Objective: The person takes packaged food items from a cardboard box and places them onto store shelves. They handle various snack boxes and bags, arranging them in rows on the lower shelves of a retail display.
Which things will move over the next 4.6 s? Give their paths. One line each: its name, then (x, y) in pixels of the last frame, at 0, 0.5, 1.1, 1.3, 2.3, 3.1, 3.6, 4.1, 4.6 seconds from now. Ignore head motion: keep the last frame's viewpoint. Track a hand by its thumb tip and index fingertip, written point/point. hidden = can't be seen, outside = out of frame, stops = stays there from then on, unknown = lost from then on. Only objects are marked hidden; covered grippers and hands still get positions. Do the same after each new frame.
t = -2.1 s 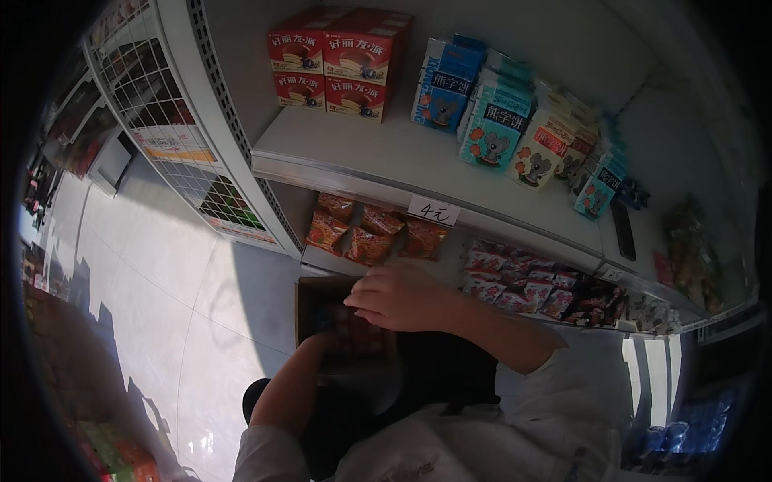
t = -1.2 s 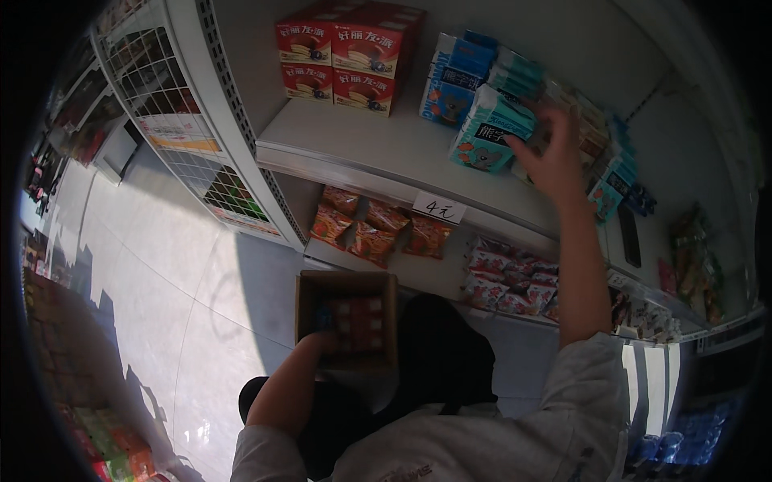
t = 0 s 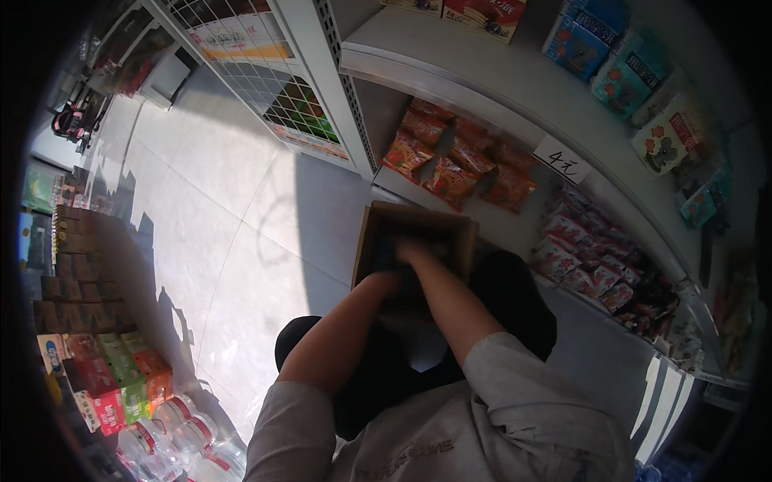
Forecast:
open cardboard box: (414, 259) (408, 269) (398, 271) (397, 268) (405, 269) (402, 270) (400, 272) stops
cream koala biscuit bag: (666, 141) (666, 141) (666, 141) (662, 133) (571, 214) hidden hidden (409, 274) (409, 274)
left hand: (403, 298)/(404, 290) (403, 303)/(405, 293) (400, 303)/(399, 295) (389, 305)/(385, 298) (407, 307)/(408, 297) (403, 304)/(408, 293) (403, 311)/(412, 292) (403, 307)/(404, 294) (402, 304)/(401, 296)
right hand: (397, 251)/(394, 244) (387, 255)/(388, 248) (460, 237)/(454, 218) (653, 131)/(674, 109) (596, 202)/(619, 165) (395, 254)/(394, 249) (386, 254)/(384, 247) (460, 244)/(453, 216) (693, 189)/(713, 200)

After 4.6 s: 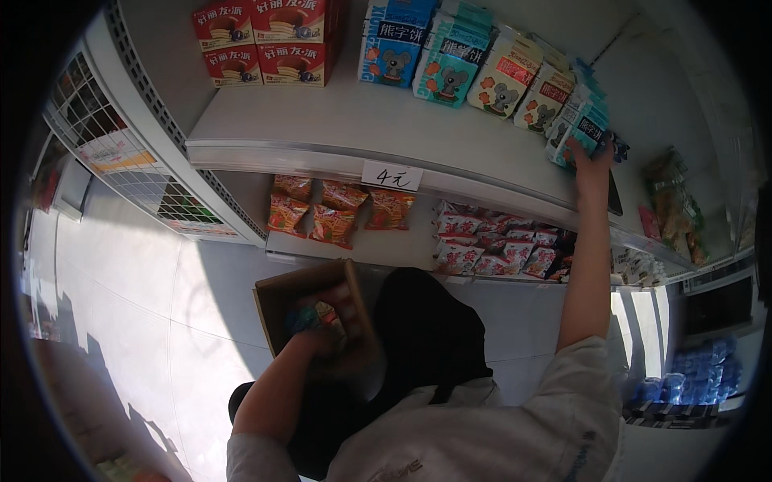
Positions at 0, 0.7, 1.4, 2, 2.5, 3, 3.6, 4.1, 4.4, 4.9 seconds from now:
open cardboard box: (316, 319) (319, 319) (322, 314) (323, 315) (317, 318) (311, 318) (324, 316) (324, 314) (327, 318) (347, 375)
teal koala biscuit bag: (309, 317) (311, 317) (305, 312) (305, 315) (309, 316) (310, 327) (321, 323) (321, 321) (322, 324) (331, 373)
cream koala biscuit bag: (329, 319) (329, 316) (325, 312) (321, 310) (330, 319) (327, 322) (339, 320) (338, 319) (339, 319) (349, 369)
teal koala biscuit bag: (581, 136) (603, 135) (330, 307) (341, 295) (348, 314) (341, 311) (354, 312) (354, 313) (354, 312) (369, 364)
blue koala biscuit bag: (294, 321) (298, 322) (294, 318) (294, 321) (295, 322) (295, 332) (306, 328) (306, 324) (306, 327) (316, 377)
left hand: (334, 349)/(331, 342) (338, 347)/(332, 342) (341, 344)/(336, 337) (341, 341)/(337, 334) (340, 350)/(337, 344) (261, 307)/(245, 293) (285, 318)/(278, 322) (282, 302)/(277, 319) (290, 327)/(286, 338) (304, 393)/(307, 391)
right hand: (571, 135)/(601, 135) (597, 139)/(620, 137) (338, 316)/(313, 294) (329, 322)/(331, 318) (349, 302)/(336, 282) (353, 293)/(342, 275) (363, 300)/(355, 284) (358, 304)/(357, 280) (362, 316)/(362, 288) (393, 385)/(391, 383)

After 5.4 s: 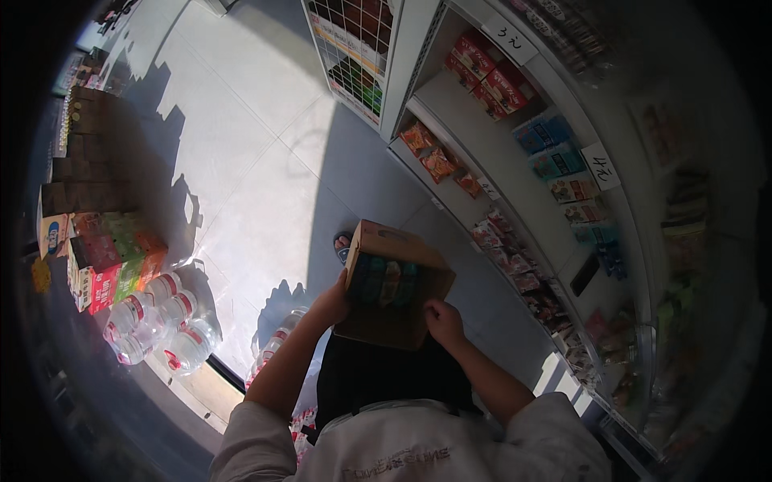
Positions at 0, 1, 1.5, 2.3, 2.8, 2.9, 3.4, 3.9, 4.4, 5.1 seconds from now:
open cardboard box: (393, 284) (234, 301) (190, 254) (145, 100) (194, 27) (207, 18) outside (271, 9) (279, 11) (292, 1)
teal koala biscuit bag: (375, 280) (224, 307) (186, 275) (139, 112) (183, 30) (198, 17) outside (273, 3) (279, 4) outside
cream koala biscuit bag: (391, 283) (236, 303) (195, 264) (151, 101) (192, 30) (206, 20) outside (274, 8) (280, 10) outside
teal koala biscuit bag: (408, 286) (248, 296) (203, 252) (163, 88) (202, 31) (214, 22) outside (275, 13) (283, 15) (298, 3)
blue koala biscuit bag: (361, 276) (213, 314) (179, 287) (128, 121) (175, 28) (190, 14) outside outside outside outside
bunch of red sausage sticks: hidden hidden hidden hidden hidden hidden hidden hidden (376, 46) outside
left hand: (345, 298)/(341, 266) (216, 326)/(203, 289) (176, 292)/(169, 263) (115, 136)/(122, 119) (168, 24)/(186, 13) (186, 9)/outside outside outside outside outside
right hand: (427, 308)/(424, 304) (297, 303)/(293, 290) (295, 274)/(294, 255) (248, 110)/(258, 106) (251, 106)/(263, 106) (253, 115)/(264, 115) outside (389, 28)/(397, 47) (396, 32)/(407, 49) outside

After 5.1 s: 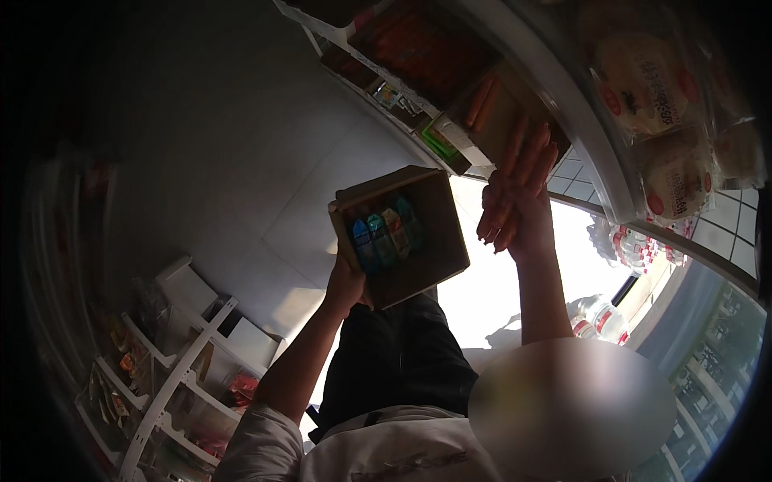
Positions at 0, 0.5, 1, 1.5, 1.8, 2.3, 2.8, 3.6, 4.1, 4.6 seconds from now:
open cardboard box: (401, 236) (401, 247) (403, 244) (397, 256) (404, 280) (502, 361) (591, 361) (678, 261) (714, 198) (725, 153)
teal koala biscuit bag: (381, 239) (381, 225) hidden hidden hidden (491, 360) (585, 319) (675, 256) (713, 196) (723, 148)
cream koala biscuit bag: (396, 233) (398, 229) hidden hidden hidden (504, 357) hidden hidden (714, 202) (725, 155)
teal koala biscuit bag: (409, 224) (414, 230) hidden hidden hidden hidden hidden hidden (715, 206) (726, 161)
blue koala biscuit bag: (364, 243) (362, 246) (360, 249) (357, 252) (367, 279) (482, 358) (579, 352) (676, 248) (712, 192) (722, 142)
bunch of red sausage sticks: (516, 187) (369, 241) (381, 228) (384, 245) (397, 270) (500, 352) (590, 358) (676, 261) (714, 197) (725, 153)
left hand: (363, 272)/(351, 240) (359, 274)/(351, 245) (360, 270)/(351, 237) (348, 287)/(340, 255) (357, 309)/(350, 286) (470, 368)/(477, 345) (579, 354)/(581, 335) (680, 247)/(681, 218) (712, 194)/(706, 166) (725, 141)/(720, 121)
right hand: (504, 180)/(499, 163) (353, 250)/(360, 236) (391, 230)/(382, 210) (453, 281)/(468, 261) (447, 313)/(448, 297) (514, 388)/(510, 374) (584, 392)/(581, 382) (668, 299)/(664, 288) (718, 230)/(711, 224) (727, 183)/(721, 180)

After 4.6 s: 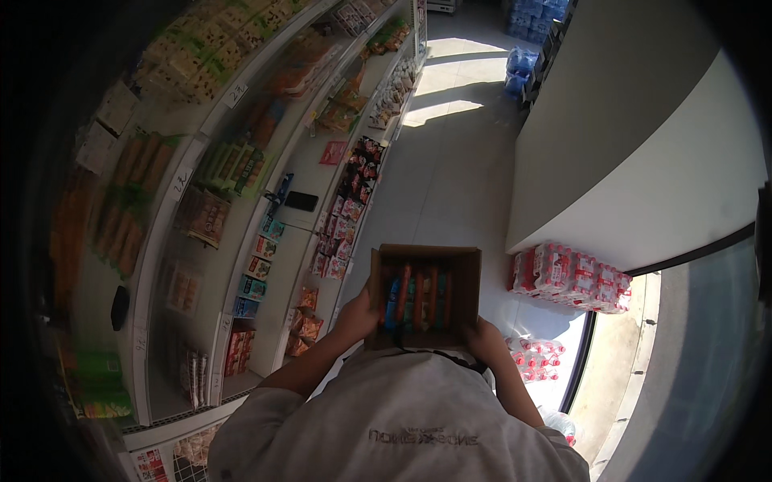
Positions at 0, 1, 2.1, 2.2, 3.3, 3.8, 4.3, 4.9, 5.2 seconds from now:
open cardboard box: (425, 296) (469, 119) (447, 51) (442, 50) (440, 53) (451, 57) stops
teal koala biscuit bag: (408, 301) (459, 122) (443, 56) (441, 55) (441, 57) (454, 62) (449, 64) hidden hidden
cream koala biscuit bag: (426, 300) (470, 121) (448, 52) (445, 51) (437, 54) (450, 59) (445, 61) hidden hidden
teal koala biscuit bag: (442, 299) (479, 120) (451, 49) (447, 48) (432, 51) (446, 56) (441, 58) hidden hidden
blue koala biscuit bag: (392, 304) (449, 125) (440, 59) (437, 58) (446, 60) (457, 64) (453, 67) hidden hidden
bunch of red sausage sticks: (425, 298) (468, 120) (446, 52) (443, 51) (437, 55) (450, 59) (444, 61) (436, 57) (437, 59)
green and orange snack bag: hidden (391, 45) (391, 45) (391, 45) (391, 45) (379, 52) (402, 39) (450, 79) (452, 71)
left hand: (383, 307)/(374, 278) (436, 130)/(427, 117) (439, 61)/(421, 60) (438, 61)/(417, 60) (460, 57)/(449, 67) (473, 61)/(459, 68) stops
right hand: (464, 325)/(467, 317) (498, 136)/(497, 131) (479, 55)/(478, 52) (476, 52)/(473, 49) (405, 39)/(403, 44) (387, 58)/(389, 44) (411, 35)/(402, 30) (459, 69)/(437, 68) (441, 42)/(433, 41)

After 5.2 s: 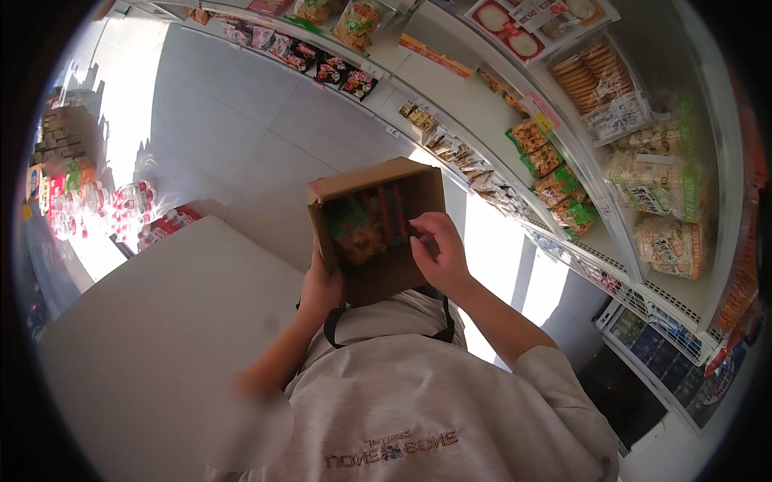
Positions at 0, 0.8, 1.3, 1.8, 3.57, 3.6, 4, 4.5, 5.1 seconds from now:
open cardboard box: (378, 231) (386, 247) (392, 227) (396, 226) (387, 214) (387, 213) (383, 216) (378, 227) (366, 224)
bunch of red sausage sticks: (392, 213) (393, 233) (398, 211) hidden hidden hidden hidden hidden hidden
green and orange snack bag: (356, 231) (362, 235) (365, 217) (368, 226) (359, 210) (359, 210) (361, 218) (365, 226) (346, 235)
green and orange snack bag: (544, 160) (542, 142) (471, 209) (404, 201) (388, 181) (384, 176) hidden hidden hidden
green and orange snack bag: (528, 136) (528, 136) (528, 136) (528, 136) (420, 207) (408, 203) (396, 193) (396, 211) (385, 207)
left hand: (332, 269)/(316, 229) (342, 289)/(326, 255) (341, 266)/(325, 222) (345, 267)/(328, 224) (349, 253)/(331, 215) (349, 253)/(331, 214) (342, 258)/(325, 221) (339, 269)/(323, 236) (322, 265)/(306, 227)
right hand: (415, 242)/(418, 221) (520, 120)/(551, 141) (462, 233)/(494, 197) (397, 220)/(406, 196) (427, 236)/(442, 204) (417, 233)/(429, 202) (402, 228)/(404, 199) (544, 176)/(571, 188) (528, 198)/(559, 183)

